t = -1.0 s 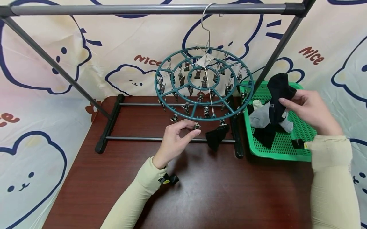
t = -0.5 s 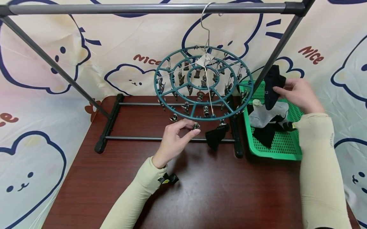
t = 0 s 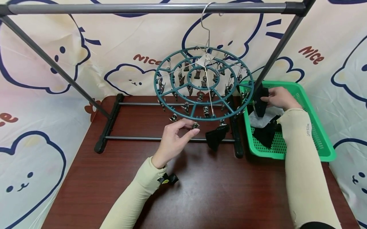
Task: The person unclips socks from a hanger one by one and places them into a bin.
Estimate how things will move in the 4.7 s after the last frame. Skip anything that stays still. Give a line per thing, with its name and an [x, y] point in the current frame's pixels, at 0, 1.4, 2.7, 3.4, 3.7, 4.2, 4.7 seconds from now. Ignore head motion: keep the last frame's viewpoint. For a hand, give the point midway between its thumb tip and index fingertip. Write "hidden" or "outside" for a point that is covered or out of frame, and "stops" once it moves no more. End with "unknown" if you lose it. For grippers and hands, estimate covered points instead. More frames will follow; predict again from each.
black sock with small white logo: [261, 101] [255, 111] stops
plain black sock: [216, 137] [216, 137] [216, 137] [194, 147] stops
left hand: [194, 129] [192, 127] [175, 121] [170, 119] [187, 129] [197, 128] [199, 130]
right hand: [262, 99] [255, 108] [211, 140] [198, 144] stops

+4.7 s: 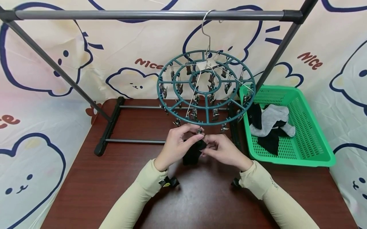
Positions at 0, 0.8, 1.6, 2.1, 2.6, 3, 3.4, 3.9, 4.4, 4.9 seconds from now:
plain black sock: [194, 152] [197, 155] [205, 155] [224, 140] [254, 124] [280, 103] [297, 91] [297, 95] [289, 101] [272, 105]
left hand: [199, 134] [198, 133] [196, 131] [195, 131] stops
right hand: [198, 149] [198, 149] [209, 152] [230, 138] [262, 122] [287, 101] [300, 88] [300, 90] [291, 94] [271, 101]

